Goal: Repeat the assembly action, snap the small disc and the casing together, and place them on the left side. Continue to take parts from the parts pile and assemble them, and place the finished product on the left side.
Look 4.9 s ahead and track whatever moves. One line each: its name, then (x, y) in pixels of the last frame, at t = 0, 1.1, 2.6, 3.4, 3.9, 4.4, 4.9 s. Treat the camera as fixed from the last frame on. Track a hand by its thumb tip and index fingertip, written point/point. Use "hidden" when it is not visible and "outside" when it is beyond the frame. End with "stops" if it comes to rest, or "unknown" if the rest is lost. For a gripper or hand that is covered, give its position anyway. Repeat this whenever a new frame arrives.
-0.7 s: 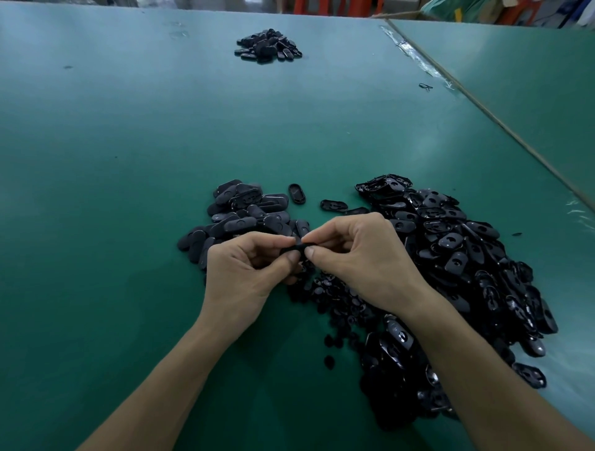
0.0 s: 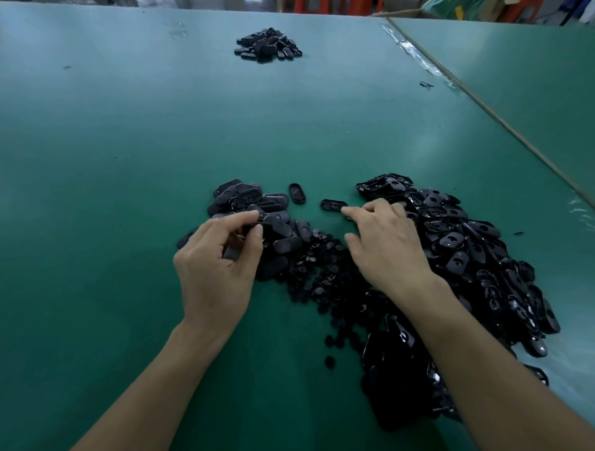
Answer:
black oval plastic casing: (351, 215) (349, 216) (287, 237) (291, 236) (286, 235) (286, 236) (280, 235)
small black disc: hidden hidden hidden hidden (309, 240) (306, 214) (288, 233)
left hand: (254, 224)/(254, 209) (250, 222)/(253, 223) (275, 233)/(279, 222) (275, 236)/(280, 224) (275, 238)/(277, 227) (282, 242)/(278, 231) (284, 241)/(279, 231)
right hand: (348, 227)/(345, 201) (341, 216)/(346, 211) (290, 241)/(293, 235) (311, 251)/(306, 247) (314, 235)/(305, 235) (312, 215)/(303, 204) (297, 231)/(286, 224)

